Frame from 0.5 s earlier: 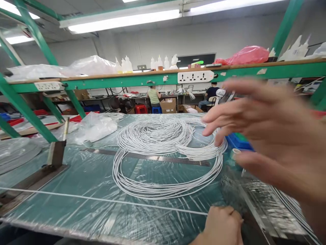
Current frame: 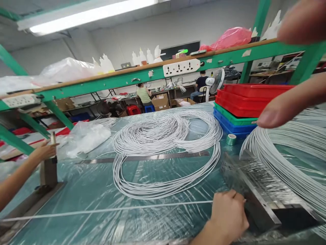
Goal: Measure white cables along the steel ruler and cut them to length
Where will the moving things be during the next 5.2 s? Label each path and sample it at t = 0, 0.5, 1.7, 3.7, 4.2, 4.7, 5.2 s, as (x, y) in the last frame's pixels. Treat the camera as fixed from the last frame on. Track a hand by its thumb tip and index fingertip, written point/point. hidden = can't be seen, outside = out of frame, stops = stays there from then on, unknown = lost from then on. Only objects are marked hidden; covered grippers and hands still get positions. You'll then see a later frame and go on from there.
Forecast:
white cable: (107, 210) (108, 207) (119, 208) hidden (166, 172) (156, 161) (164, 189)

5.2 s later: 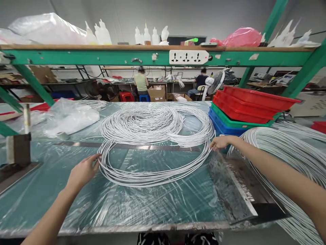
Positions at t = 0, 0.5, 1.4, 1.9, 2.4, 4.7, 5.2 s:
white cable: hidden hidden outside (109, 182) (121, 193) hidden hidden
left hand: (102, 158)/(104, 157) (96, 165)/(101, 159) (73, 186)/(63, 199) (193, 191)/(192, 195) (224, 195)/(222, 199) unknown
right hand: (219, 151)/(210, 150) (212, 155)/(207, 153) (180, 155)/(184, 159) (185, 147)/(186, 150) (184, 146)/(185, 149) (182, 159)/(185, 161) (182, 161)/(185, 163)

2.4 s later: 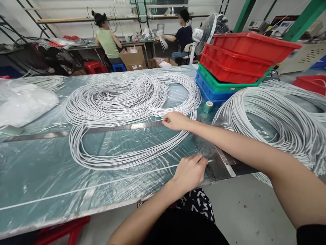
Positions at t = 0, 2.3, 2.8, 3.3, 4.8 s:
right hand: (164, 122)/(166, 125) (163, 136)/(168, 137) (163, 138)/(168, 139) (162, 134)/(167, 137) (161, 127)/(162, 129)

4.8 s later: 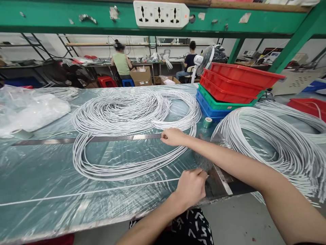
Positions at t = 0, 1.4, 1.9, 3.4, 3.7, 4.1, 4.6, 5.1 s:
white cable: (92, 193) (94, 192) (65, 202) (127, 165) (125, 153) (137, 130) (141, 165) hidden
right hand: (163, 139)/(164, 141) (160, 142)/(163, 144) (161, 197)/(171, 201) unknown

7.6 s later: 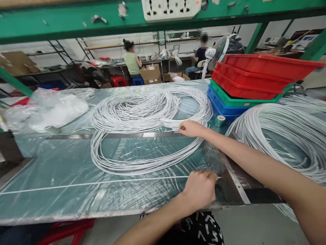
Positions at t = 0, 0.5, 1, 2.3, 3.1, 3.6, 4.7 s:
white cable: (97, 183) (104, 185) (110, 187) (101, 187) (103, 188) (101, 187) (73, 189)
right hand: (180, 130)/(181, 132) (178, 137)/(182, 139) (177, 136)/(180, 140) (177, 136)/(179, 139) (177, 137)/(179, 139) (177, 137)/(179, 139) (163, 190)/(176, 191)

